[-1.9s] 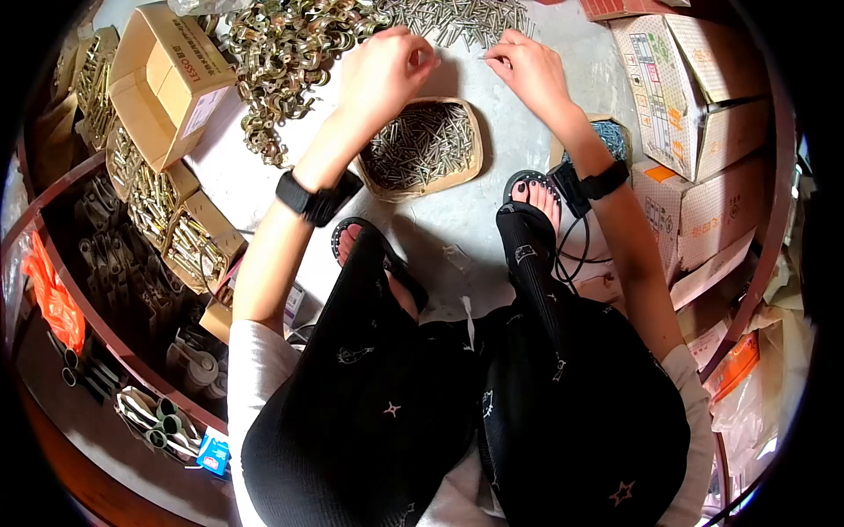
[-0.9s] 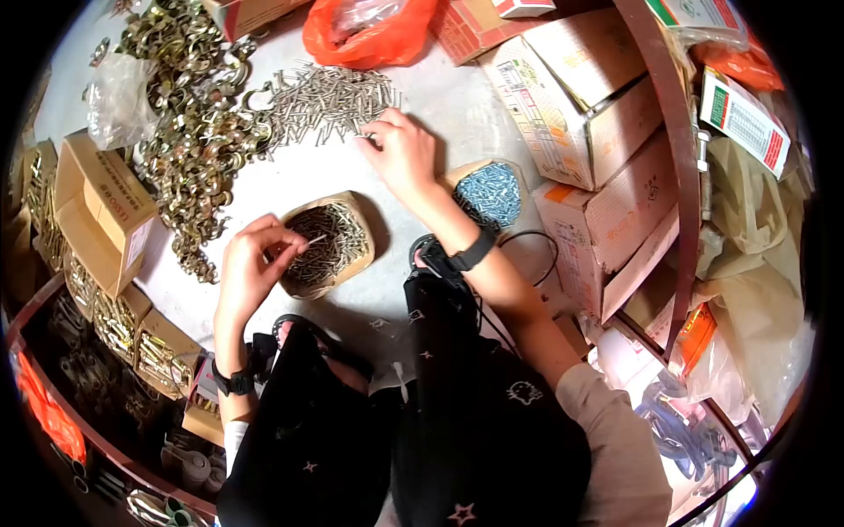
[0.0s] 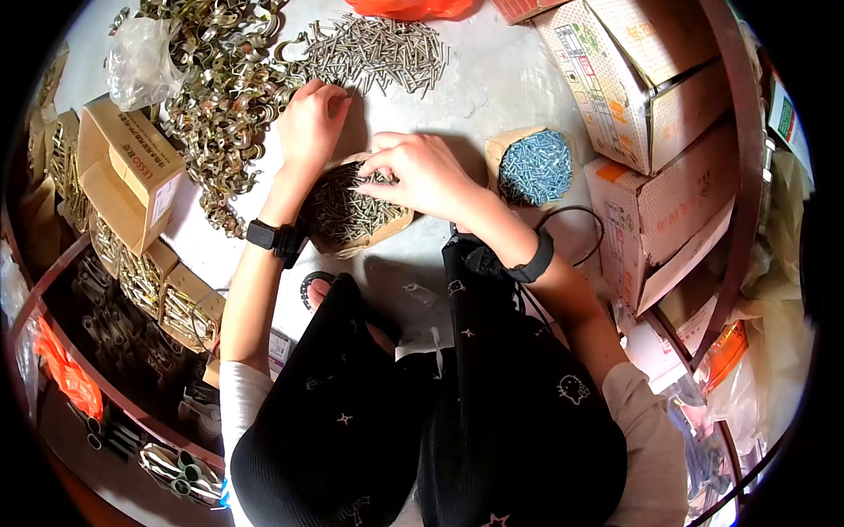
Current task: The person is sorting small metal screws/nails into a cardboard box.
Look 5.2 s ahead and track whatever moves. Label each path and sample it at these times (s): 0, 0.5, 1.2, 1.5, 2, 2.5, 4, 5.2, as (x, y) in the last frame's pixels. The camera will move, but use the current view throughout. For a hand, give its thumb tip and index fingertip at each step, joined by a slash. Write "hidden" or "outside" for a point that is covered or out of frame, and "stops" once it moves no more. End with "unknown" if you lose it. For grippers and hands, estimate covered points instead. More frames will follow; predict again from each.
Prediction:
silver screw: hidden hidden hidden hidden (391, 78) (361, 161) hidden hidden
left hand: (349, 95)/(339, 91) (356, 91)/(347, 85) (344, 93)/(340, 86) (315, 161)/(319, 156) (341, 124)/(333, 114) (360, 92)/(350, 86) (360, 94)/(357, 90) (350, 136)/(356, 129)
right hand: (367, 181)/(374, 177) (396, 81)/(402, 80) (382, 106)/(390, 109) (376, 136)/(383, 135) (394, 77)/(399, 77) (371, 163)/(376, 160) (410, 92)/(418, 85) (431, 93)/(435, 81)

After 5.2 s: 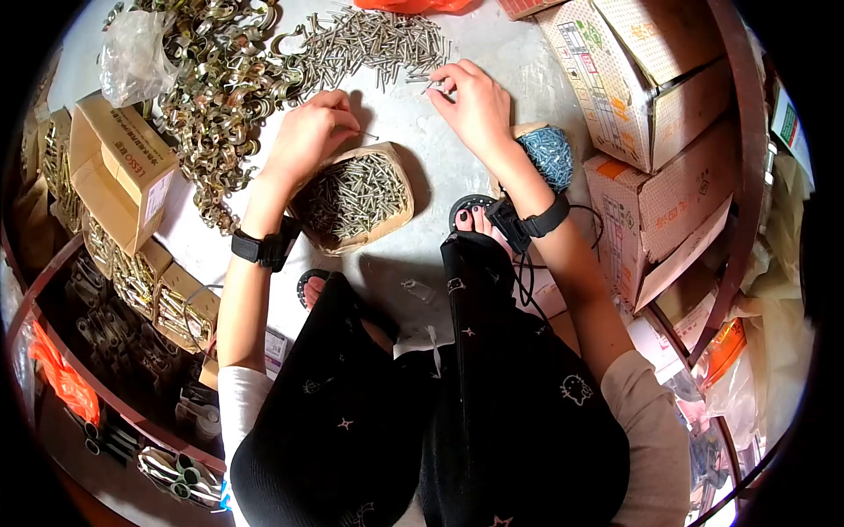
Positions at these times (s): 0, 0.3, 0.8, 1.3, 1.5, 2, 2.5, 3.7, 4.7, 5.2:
silver screw: hidden hidden hidden (452, 67) (450, 66) (358, 165) (363, 187) hidden hidden hidden
left hand: (349, 131)/(355, 124) (336, 137)/(342, 127) (354, 183)/(355, 161) (367, 186)/(361, 170) (369, 180)/(365, 164) (357, 181)/(359, 149) (316, 167)/(323, 155) (377, 57)/(362, 46) (336, 97)/(339, 78) (358, 50)/(359, 39)
right hand: (432, 87)/(436, 76) (428, 84)/(446, 81) (440, 77)/(452, 62) (449, 70)/(454, 56) (448, 71)/(450, 61) (364, 168)/(361, 155) (369, 191)/(360, 162) (368, 168)/(369, 161) (385, 110)/(391, 108) (395, 112)/(400, 109)

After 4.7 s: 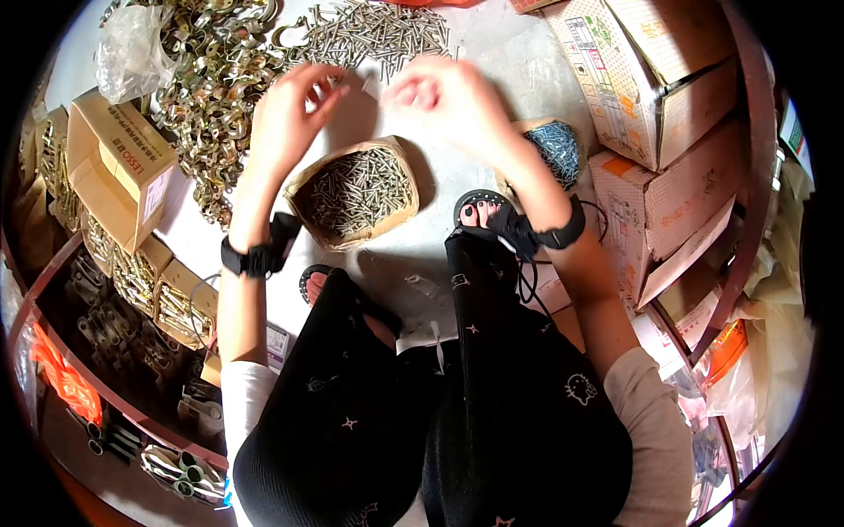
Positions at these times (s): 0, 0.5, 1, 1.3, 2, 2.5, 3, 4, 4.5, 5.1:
silver screw: hidden hidden (371, 76) (365, 124) (366, 148) (357, 196) hidden hidden hidden hidden
silver screw: hidden hidden hidden hidden (344, 188) (302, 174) hidden hidden hidden hidden
left hand: (339, 90)/(343, 71) (361, 42)/(363, 31) (359, 80)/(359, 70) (363, 129)/(363, 116) (340, 193)/(341, 184) (301, 177)/(300, 166) (341, 215)/(337, 195) (288, 98)/(286, 86) (331, 59)/(332, 47) (320, 70)/(324, 55)
right hand: (390, 104)/(396, 102) (400, 106)/(406, 103) (391, 84)/(390, 58) (374, 113)/(368, 107) (370, 138)/(374, 132) (362, 200)/(370, 188) (451, 77)/(453, 61) (390, 55)/(390, 51) (356, 142)/(355, 128) (410, 50)/(415, 27)

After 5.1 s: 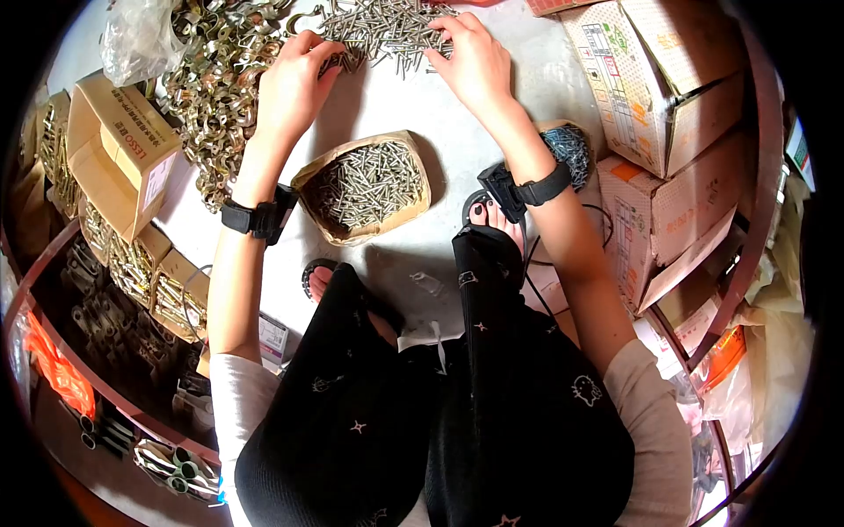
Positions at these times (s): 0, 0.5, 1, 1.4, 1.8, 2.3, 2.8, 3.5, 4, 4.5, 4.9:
silver screw: hidden hidden (325, 81) (335, 119) hidden hidden hidden hidden hidden hidden hidden
left hand: (336, 59)/(341, 45) (335, 55)/(335, 47) (319, 65)/(318, 63) (336, 141)/(338, 123) (352, 82)/(351, 68) (353, 39)/(350, 31) (364, 182)/(375, 176) (343, 67)/(346, 51) (348, 57)/(350, 48) (335, 157)/(340, 147) (362, 90)/(363, 81)
right hand: (428, 45)/(434, 23) (429, 42)/(439, 30) (388, 105)/(397, 98) (389, 100)/(393, 89) (407, 44)/(411, 35) (370, 166)/(374, 153) (433, 47)/(441, 29) (429, 44)/(444, 38) (370, 144)/(383, 133) (417, 67)/(419, 60) (416, 53)/(414, 44)

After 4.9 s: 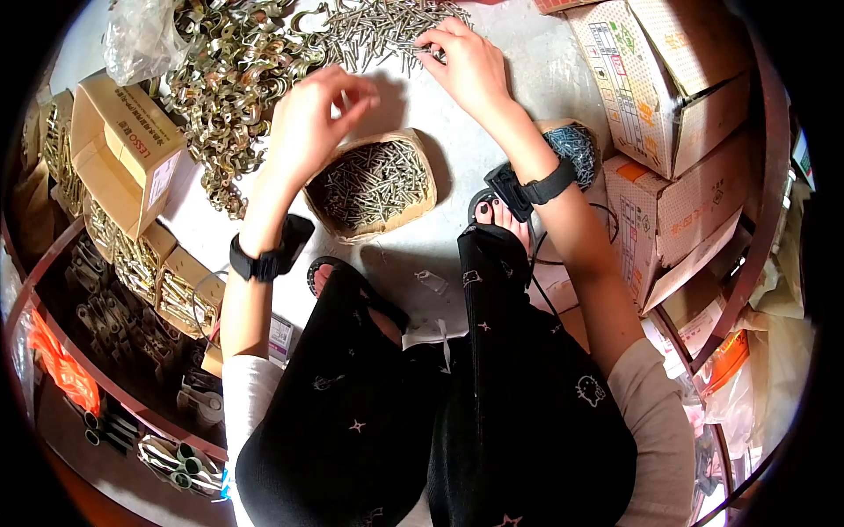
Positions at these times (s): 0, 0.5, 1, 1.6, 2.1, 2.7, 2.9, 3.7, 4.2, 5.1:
silver screw: (414, 50) (382, 114) hidden hidden hidden hidden hidden hidden hidden hidden
left hand: (368, 88)/(368, 79) (379, 56)/(376, 51) (370, 161)/(376, 153) (369, 63)/(359, 60) (360, 61)/(355, 57) (360, 62)/(353, 55) (359, 62)/(351, 53) (354, 69)/(345, 65) (371, 64)/(364, 50) (351, 61)/(341, 56)
right hand: (422, 51)/(421, 42) (402, 129)/(406, 126) (404, 46)/(407, 40) (398, 151)/(404, 146) (403, 58)/(399, 50) (401, 56)/(397, 53) (385, 137)/(387, 132) (374, 143)/(378, 139) (390, 126)/(394, 121) (415, 57)/(420, 51)

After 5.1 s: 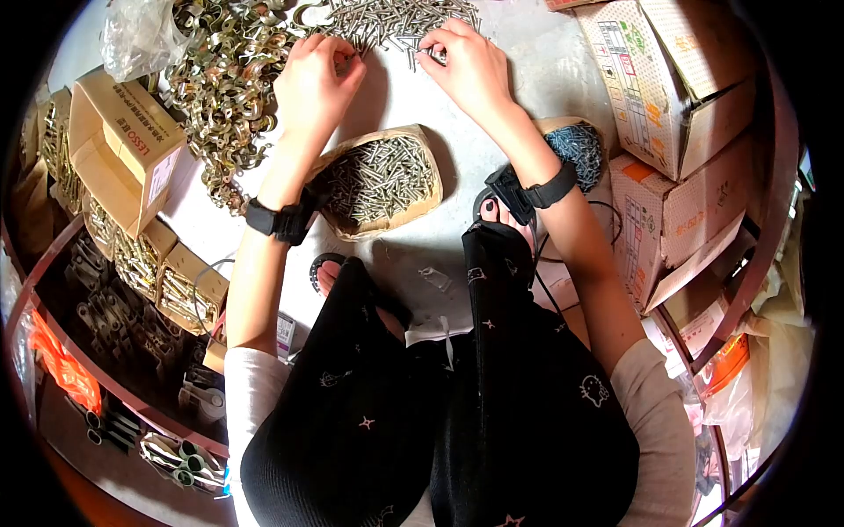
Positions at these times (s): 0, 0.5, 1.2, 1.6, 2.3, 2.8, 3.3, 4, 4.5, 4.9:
left hand: (355, 56)/(345, 50) (364, 179)/(379, 166) (361, 20)/(354, 12) (370, 160)/(381, 147) (355, 65)/(348, 49) (360, 50)/(355, 39) (336, 61)/(335, 53) (375, 45)/(370, 27) (368, 20)/(365, 13) (360, 87)/(367, 84)
right hand: (421, 52)/(426, 46) (416, 63)/(422, 62) (404, 79)/(410, 71) (436, 38)/(440, 26) (434, 29)/(440, 26) (437, 27)/(442, 27) (382, 163)/(384, 159) (434, 22)/(441, 16) (397, 105)/(399, 100) (426, 13)/(431, 7)

